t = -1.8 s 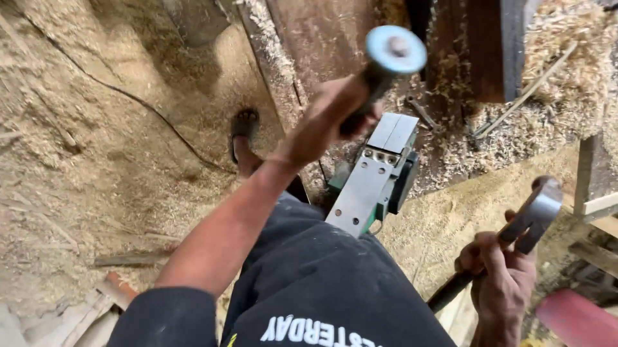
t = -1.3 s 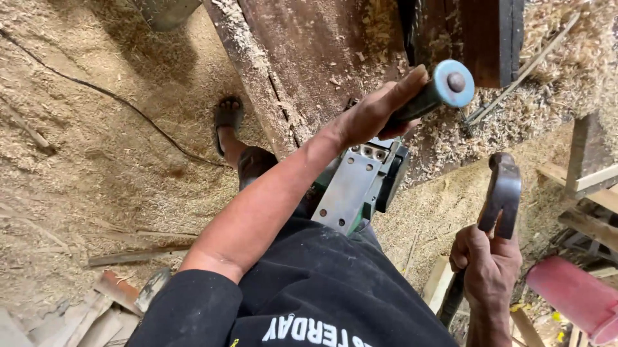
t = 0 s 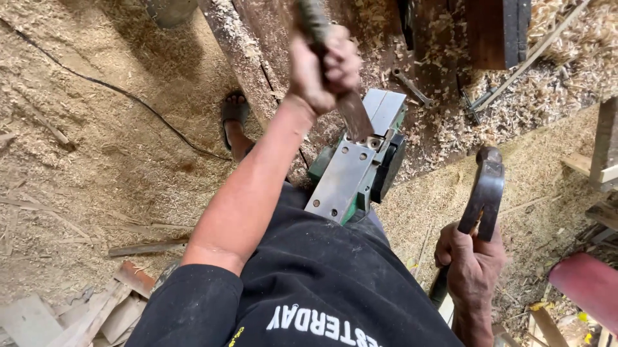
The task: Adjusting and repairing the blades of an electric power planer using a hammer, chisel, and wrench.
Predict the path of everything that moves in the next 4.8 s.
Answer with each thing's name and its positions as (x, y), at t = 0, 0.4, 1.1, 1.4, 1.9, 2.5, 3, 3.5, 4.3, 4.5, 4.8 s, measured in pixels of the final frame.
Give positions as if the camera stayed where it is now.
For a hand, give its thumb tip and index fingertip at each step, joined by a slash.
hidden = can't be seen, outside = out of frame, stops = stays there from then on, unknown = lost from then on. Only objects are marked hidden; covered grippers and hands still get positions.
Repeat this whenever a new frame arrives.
chisel with blue-green handle: (333, 67) (307, 74) (337, 90) (344, 94) (340, 96) (314, 55) (383, 64) (412, 90) (413, 111) stops
claw hammer with orange and black handle: (471, 227) (472, 215) (459, 150) (475, 134) (467, 119) (440, 122) (481, 200) (470, 212) (519, 204) (480, 143) (547, 211)
left hand: (302, 7)/(331, 53) (277, 40)/(299, 45) (301, 50)/(335, 59) (294, 67)/(339, 66) (294, 76)/(336, 76) (285, 18)/(309, 27) (404, 64)/(393, 54) (399, 89)/(395, 112) (406, 101)/(394, 128) stops
right hand: (461, 227)/(461, 225) (448, 216)/(450, 201) (406, 166)/(429, 150) (432, 140)/(439, 139) (421, 137)/(427, 133) (414, 125)/(421, 124) (450, 200)/(454, 204) (444, 214)/(454, 206) (515, 201)/(504, 186) (487, 156)/(488, 133) (498, 147)/(490, 131)

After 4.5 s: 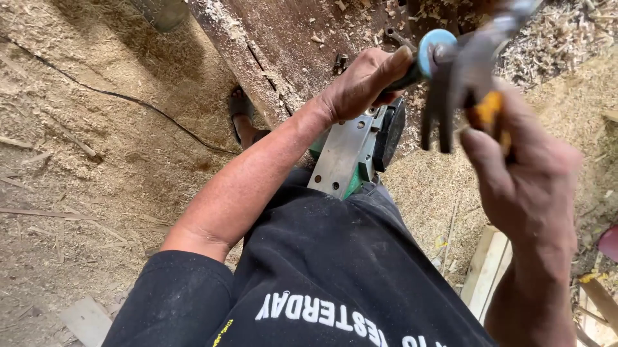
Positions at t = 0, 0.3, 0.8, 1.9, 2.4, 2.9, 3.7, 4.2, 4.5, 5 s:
chisel with blue-green handle: (410, 72) (411, 78) (391, 69) (430, 76) (422, 76) (426, 83) (422, 76) (421, 87) (314, 46) (257, 57)
claw hammer with orange and black handle: (488, 106) (565, 177) (592, 186) (565, 209) (559, 177) (564, 166) (518, 108) (567, 222) (585, 172) (447, 176)
left hand: (398, 59)/(386, 95) (399, 64)/(391, 98) (380, 55)/(387, 85) (423, 64)/(405, 100) (418, 65)/(396, 105) (422, 69)/(402, 103) (415, 64)/(399, 101) (416, 77)/(394, 109) (344, 82)/(329, 109) (275, 57)/(269, 80)
right hand: (496, 121)/(496, 94) (506, 107)/(498, 90) (587, 153)/(573, 143) (593, 203)/(558, 219) (566, 195)/(528, 201) (572, 176)/(549, 169) (501, 142)/(516, 93) (486, 164)/(480, 143) (567, 202)/(557, 189) (438, 176)/(440, 172)

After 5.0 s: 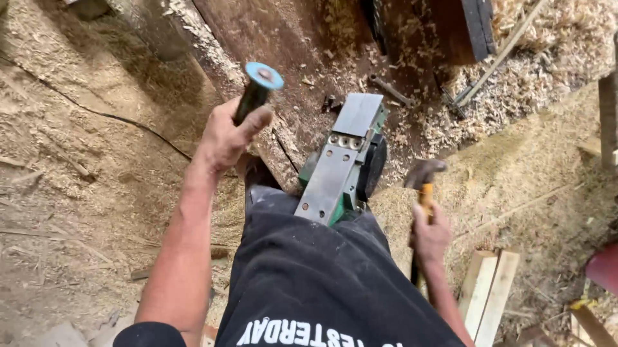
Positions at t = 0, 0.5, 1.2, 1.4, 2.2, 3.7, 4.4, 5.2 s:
chisel with blue-green handle: (247, 111) (280, 115) (219, 132) (223, 146) (325, 114) (327, 117) (300, 88) (397, 179)
claw hammer with orange and black handle: (425, 207) (401, 163) (417, 160) (417, 160) (417, 160) (417, 160) (417, 168) (603, 317)
thin wooden strip: (504, 50) (504, 50) outside outside (329, 170) (393, 145) (432, 175) (432, 175)
left hand: (263, 112)/(258, 128) (300, 131)/(289, 130) (246, 129)/(242, 131) (247, 144)/(246, 147) (342, 129)/(330, 134) (344, 135)/(333, 140) (323, 100)/(316, 106) (424, 223)/(417, 181)
right hand: (418, 207)/(420, 203) (387, 163)/(395, 145) (497, 17)/(509, 23) (530, 23)/(537, 24) (384, 167)/(381, 153) (388, 124)/(386, 126) (412, 179)/(424, 172) (591, 302)/(576, 316)

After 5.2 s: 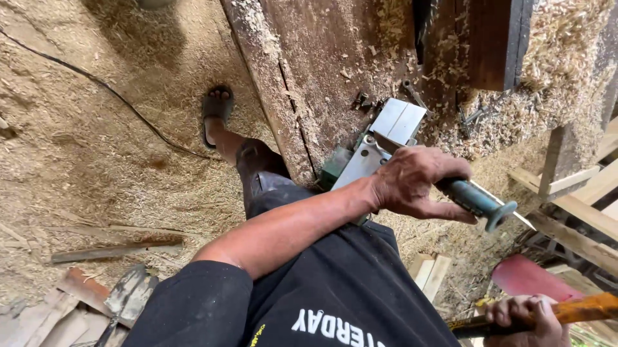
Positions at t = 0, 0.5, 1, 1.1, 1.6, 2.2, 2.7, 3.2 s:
chisel with blue-green handle: (444, 183) (454, 190) (443, 190) (444, 192) (433, 192) (429, 195) (473, 103) (455, 140)
claw hammer with orange and black handle: (555, 313) (572, 302) (563, 295) (559, 285) (579, 325) (543, 292) (521, 282) (519, 257)
left hand: (469, 224)/(461, 187) (477, 203)/(474, 188) (473, 197)/(466, 187) (475, 207)/(458, 195) (461, 209)/(438, 194) (465, 222)/(444, 210) (497, 141)/(505, 116) (469, 169)/(451, 159)
right hand: (545, 301)/(534, 312) (554, 290)/(546, 310) (540, 284)/(529, 299) (534, 278)/(527, 283) (510, 315)/(526, 297) (505, 298)/(516, 285) (517, 282)/(509, 267) (520, 261)/(500, 264)

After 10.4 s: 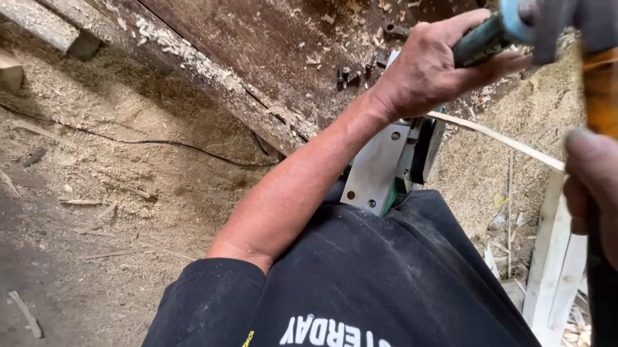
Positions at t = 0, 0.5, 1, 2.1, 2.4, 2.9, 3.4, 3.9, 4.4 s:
chisel with blue-green handle: (468, 53) (464, 39) (461, 42) (420, 51) (437, 41) (442, 33) (394, 18) (414, 67) (411, 43)
claw hammer with orange and black handle: hidden hidden (554, 124) outside (586, 189) (588, 183) (583, 207) (573, 229) (609, 207)
thin wooden strip: (488, 132) (488, 132) (488, 132) (488, 132) (488, 132) (488, 132) (457, 124) (275, 115) (275, 115)
left hand: (512, 70)/(512, 35) (508, 58)/(514, 23) (509, 60)/(518, 23) (467, 65)/(463, 47) (481, 60)/(483, 30) (489, 49)/(484, 21) (453, 24)/(447, 11) (457, 85)/(458, 63) (454, 65)/(453, 35)

